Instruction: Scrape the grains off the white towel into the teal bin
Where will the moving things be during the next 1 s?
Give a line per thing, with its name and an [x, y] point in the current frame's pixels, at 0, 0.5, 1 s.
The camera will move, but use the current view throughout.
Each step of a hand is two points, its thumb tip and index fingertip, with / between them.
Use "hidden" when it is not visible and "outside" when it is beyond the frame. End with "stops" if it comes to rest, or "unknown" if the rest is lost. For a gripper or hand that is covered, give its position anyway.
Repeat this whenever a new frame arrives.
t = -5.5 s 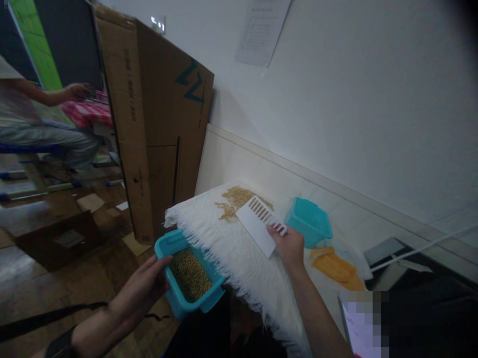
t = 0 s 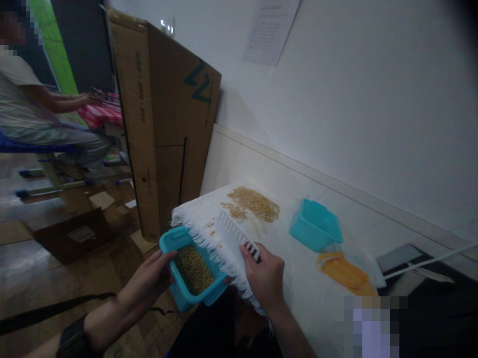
white slotted plastic scraper: [238, 236] [248, 235] [228, 242]
right hand: [244, 245]/[241, 252] [256, 238]/[257, 252] [237, 250]/[233, 256]

